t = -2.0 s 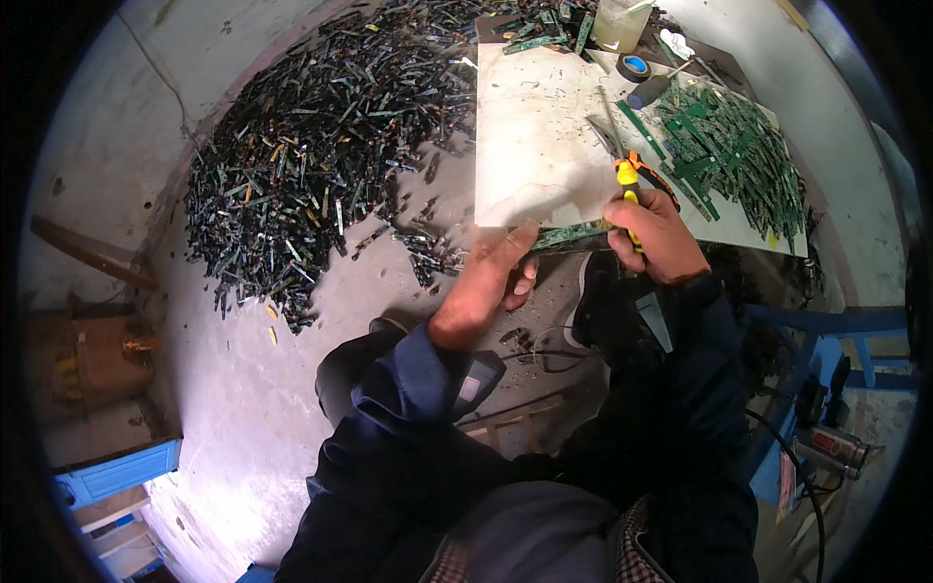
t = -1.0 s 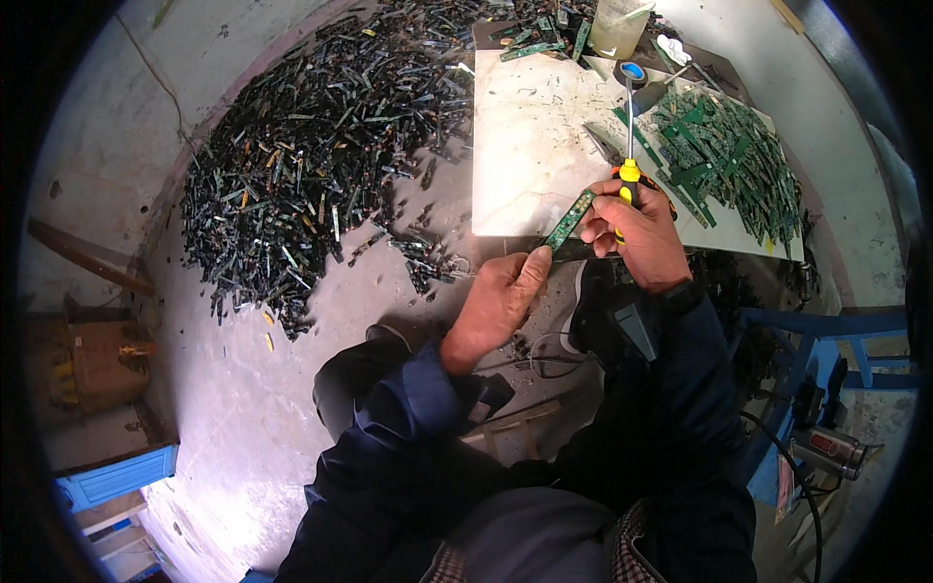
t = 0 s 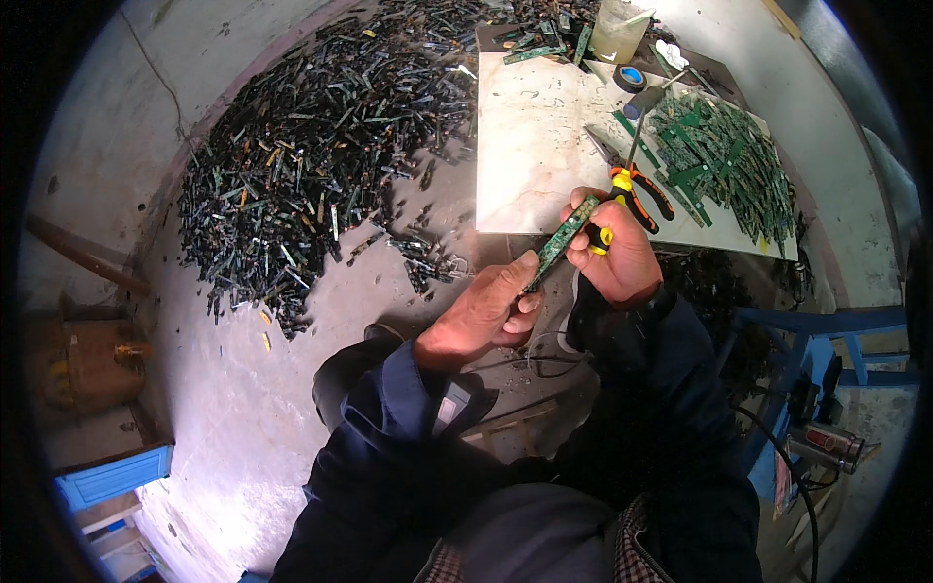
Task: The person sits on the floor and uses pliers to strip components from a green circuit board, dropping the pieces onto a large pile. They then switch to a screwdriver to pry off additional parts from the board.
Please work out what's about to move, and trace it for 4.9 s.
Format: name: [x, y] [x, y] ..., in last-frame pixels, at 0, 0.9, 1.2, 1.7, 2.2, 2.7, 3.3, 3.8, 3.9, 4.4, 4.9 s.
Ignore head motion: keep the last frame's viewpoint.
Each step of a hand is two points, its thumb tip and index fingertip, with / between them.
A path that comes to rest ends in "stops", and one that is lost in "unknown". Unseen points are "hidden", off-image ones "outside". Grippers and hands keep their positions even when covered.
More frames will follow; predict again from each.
yellow and black screwdriver: [622, 181] [612, 176] [597, 180] [577, 205] [595, 186] [578, 243] [573, 250] [594, 259] [602, 255] [608, 240] [597, 204]
narrow green circuit board with black backing: [563, 238] [534, 233] [528, 231] [506, 237] [512, 222] [502, 212] [504, 205] [528, 212] [534, 210] [543, 214] [542, 209]
left hand: [529, 251]/[520, 309] [495, 236]/[511, 271] [477, 223]/[502, 255] [466, 223]/[472, 256] [468, 218]/[492, 245] [460, 209]/[497, 244] [471, 210]/[500, 239] [502, 214]/[519, 251] [508, 211]/[523, 252] [517, 209]/[535, 245] [516, 207]/[529, 250]
right hand: [597, 207]/[577, 199] [583, 206]/[573, 200] [576, 217]/[566, 209] [556, 238]/[548, 225] [575, 202]/[572, 210] [593, 255]/[589, 242] [590, 256]/[578, 244] [603, 274]/[598, 251] [613, 272]/[608, 249] [622, 248]/[615, 235] [607, 206]/[605, 204]

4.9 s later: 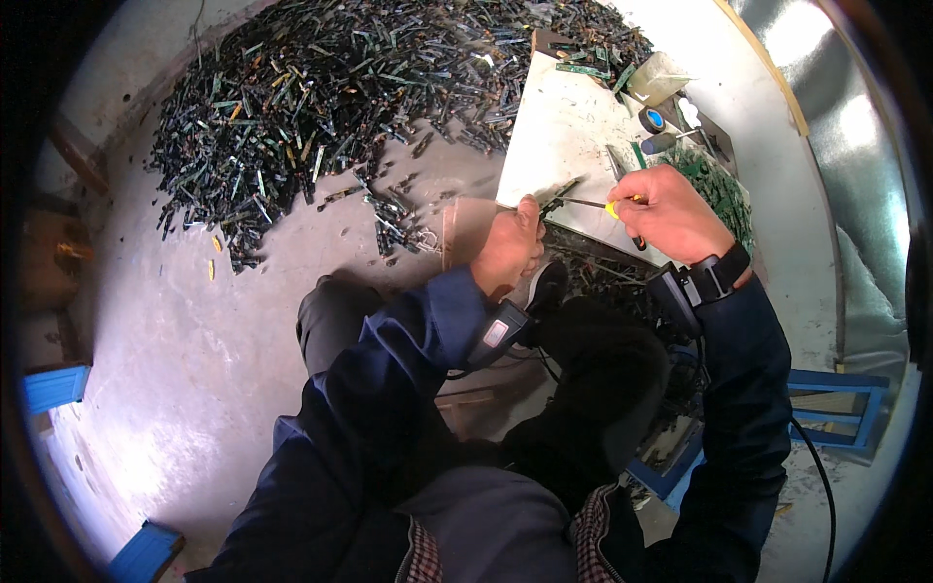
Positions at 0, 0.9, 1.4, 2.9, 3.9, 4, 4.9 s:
yellow and black screwdriver: [612, 210] [605, 191] [613, 192] [622, 214] [599, 221] [603, 217] [624, 248]
right hand: [621, 213]/[617, 212] [619, 191]/[617, 185] [622, 187]/[623, 190] [629, 215]/[620, 213] [610, 240]/[605, 227] [606, 218]/[600, 217] [636, 246]/[621, 244]

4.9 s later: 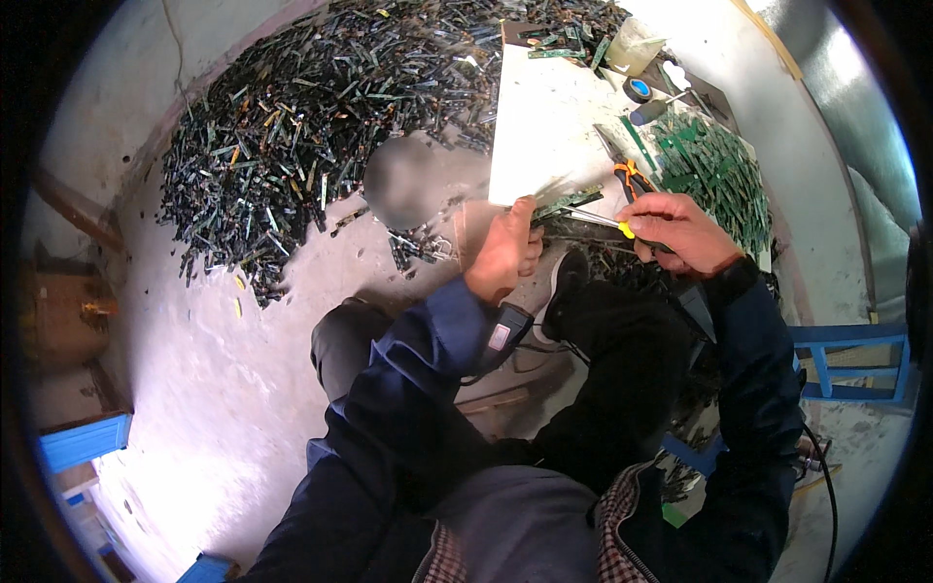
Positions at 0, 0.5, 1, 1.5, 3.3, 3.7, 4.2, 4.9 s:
yellow and black screwdriver: [625, 229] [674, 292] [625, 274] [593, 278] [607, 223] [608, 211] [612, 209] [605, 195]
narrow green circuit board with black backing: [561, 206] [582, 243] [577, 288] [558, 243] [540, 229] [542, 229] [543, 226] [552, 230]
left hand: [529, 193]/[521, 233] [549, 222]/[529, 262] [557, 232]/[536, 276] [536, 197]/[569, 230] [540, 203]/[549, 230] [545, 202]/[555, 237] [546, 200]/[558, 237] [553, 206]/[568, 239]
right hand: [637, 224]/[622, 225] [679, 302]/[668, 291] [615, 294]/[608, 299] [561, 282]/[565, 286] [619, 235]/[612, 222] [617, 220]/[609, 211] [621, 219]/[614, 210] [622, 202]/[621, 196]

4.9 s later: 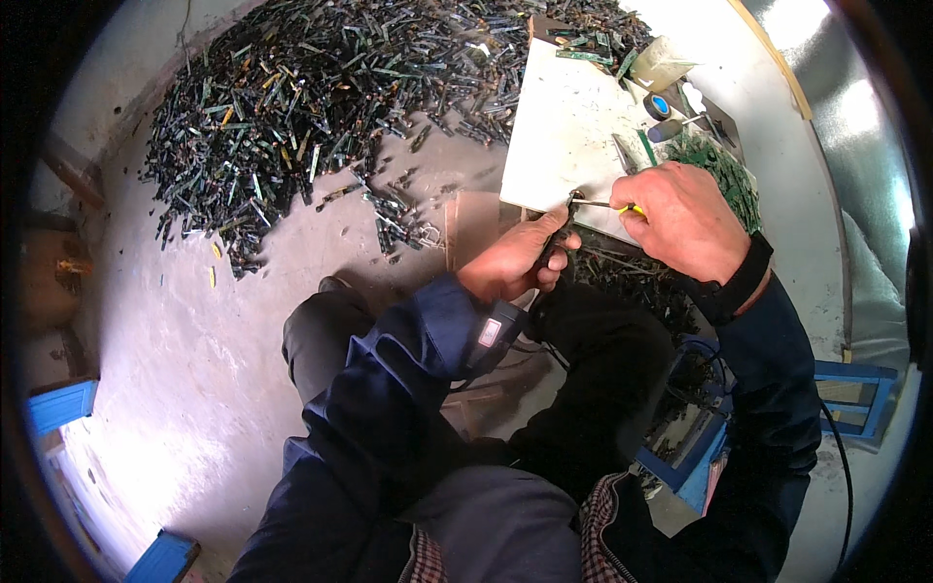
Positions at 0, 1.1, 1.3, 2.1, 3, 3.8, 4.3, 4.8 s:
yellow and black screwdriver: [624, 208] [631, 224] [636, 231] [619, 242] [619, 235] [614, 231] [605, 232] [598, 240]
narrow green circuit board with black backing: [558, 233] [560, 226] [563, 223] [567, 212] stops
left hand: [563, 209]/[573, 245] [561, 204]/[565, 240] [571, 207]/[569, 242] [577, 219]/[569, 251] [582, 228]/[560, 247] [584, 218]/[565, 252] stops
right hand: [639, 217]/[640, 212] [638, 218]/[631, 219] [644, 228]/[634, 226] [624, 253]/[614, 236] [618, 238]/[613, 221] [616, 235]/[614, 218] [614, 249]/[611, 227] [605, 261]/[602, 235]

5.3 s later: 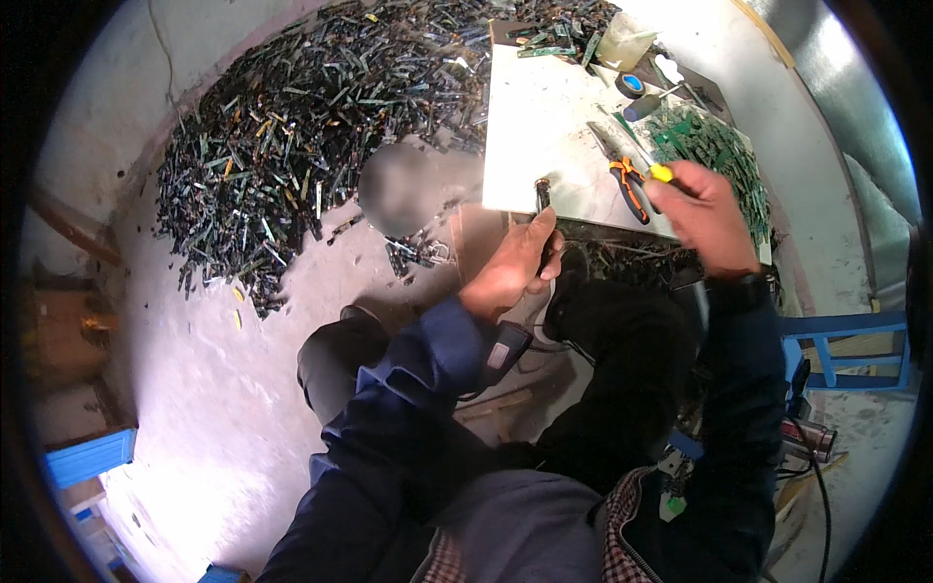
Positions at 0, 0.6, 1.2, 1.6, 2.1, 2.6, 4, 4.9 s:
yellow and black screwdriver: [659, 172] [590, 203] [589, 194] [586, 192] [578, 194] [581, 199] [566, 200] [572, 199]
narrow green circuit board with black backing: [545, 213] [560, 214] [571, 224] [567, 227] [564, 241] [565, 235] [546, 241] [550, 232]
left hand: [549, 211]/[559, 249] [566, 211]/[575, 260] [582, 224]/[584, 277] [580, 229]/[589, 270] [576, 244]/[573, 287] [570, 245]/[551, 283] [537, 220]/[543, 277] [547, 223]/[547, 275]
right hand: [644, 193]/[642, 198] [573, 210]/[575, 215] [576, 215]/[577, 214] [571, 213]/[566, 211] [566, 227]/[561, 215] [577, 235]/[561, 218] [545, 220]/[547, 204] [555, 217]/[553, 219]

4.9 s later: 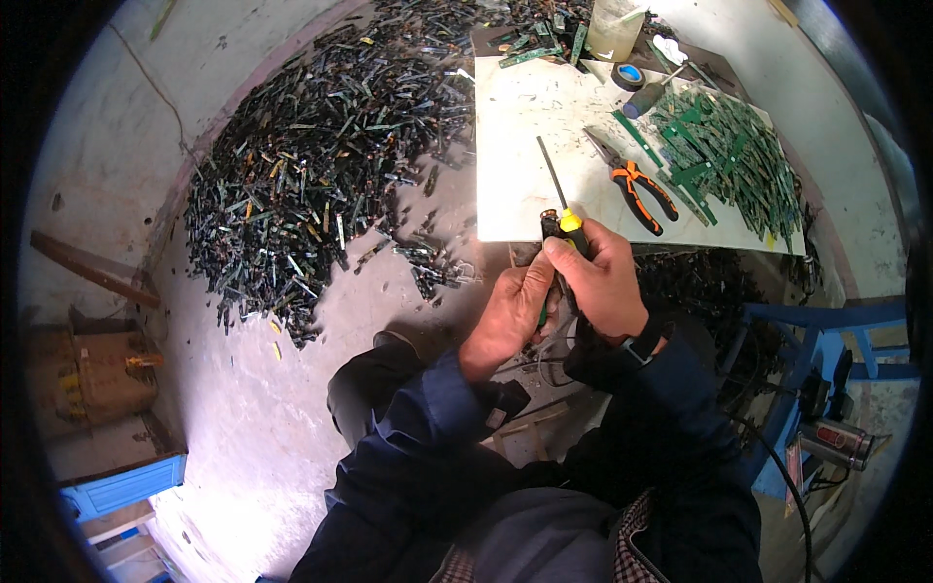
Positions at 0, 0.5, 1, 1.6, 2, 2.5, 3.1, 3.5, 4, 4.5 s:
yellow and black screwdriver: [570, 220] [575, 214] [572, 210] [577, 203] [589, 208] [611, 258] [598, 255] [612, 255] [621, 252] [622, 224]
narrow green circuit board with black backing: [550, 259] [554, 255] [554, 254] [549, 258] [533, 237] [536, 232] [535, 237] [543, 242] [549, 243] [556, 238]
left hand: [544, 250]/[552, 303] [557, 252]/[556, 303] [555, 260]/[548, 305] [519, 240]/[538, 295] [534, 250]/[531, 288] [541, 250]/[530, 282] [546, 259]/[523, 282] [550, 265]/[526, 287] [555, 266]/[530, 286] [563, 257]/[548, 273]
right hand: [552, 243]/[553, 244] [570, 237]/[560, 245] [561, 243]/[554, 219] [569, 234]/[562, 207] [590, 221]/[589, 208] [626, 251]/[611, 255] [614, 246]/[599, 256] [620, 260]/[611, 257] [630, 262]/[620, 248] [632, 233]/[622, 215]

